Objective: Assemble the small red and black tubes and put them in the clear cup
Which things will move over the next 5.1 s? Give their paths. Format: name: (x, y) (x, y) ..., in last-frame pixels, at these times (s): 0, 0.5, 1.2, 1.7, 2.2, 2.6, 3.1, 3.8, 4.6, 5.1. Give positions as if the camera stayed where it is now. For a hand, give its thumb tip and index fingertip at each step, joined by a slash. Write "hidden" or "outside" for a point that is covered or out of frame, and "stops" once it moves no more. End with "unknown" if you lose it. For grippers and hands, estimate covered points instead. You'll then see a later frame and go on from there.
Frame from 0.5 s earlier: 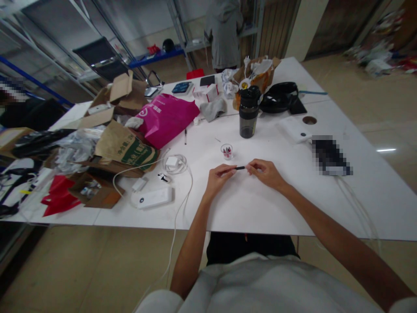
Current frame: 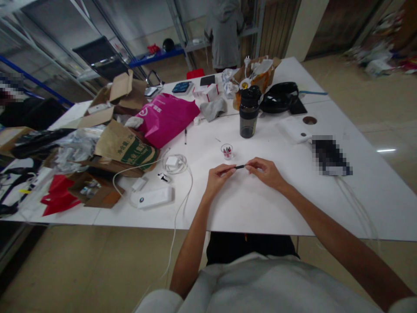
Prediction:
small black tube: (240, 167) (239, 166) (214, 139) (224, 133) (224, 140) (225, 145) (226, 148) (226, 149) (228, 149) hidden
left hand: (237, 171)/(237, 166) (238, 171)/(237, 167) (229, 164)/(230, 164) stops
right hand: (245, 168)/(246, 168) (244, 166)/(245, 165) (213, 135)/(217, 137) (219, 129)/(221, 130) (224, 136)/(224, 139) (225, 141)/(225, 143) (224, 146)/(226, 146) (224, 148)/(226, 148) (226, 146)/(226, 147) (225, 144)/(226, 146)

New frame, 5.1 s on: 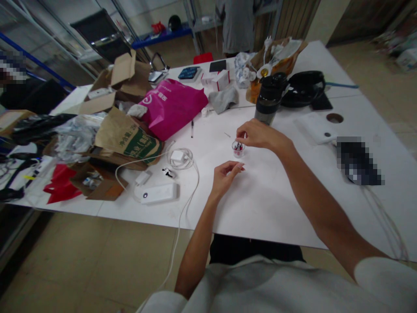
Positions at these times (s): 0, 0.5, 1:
left hand: (243, 164)/(243, 167) (225, 155)/(223, 157) (216, 150)/(209, 147)
right hand: (237, 141)/(238, 143) (257, 126)/(258, 125) (294, 144)/(298, 141)

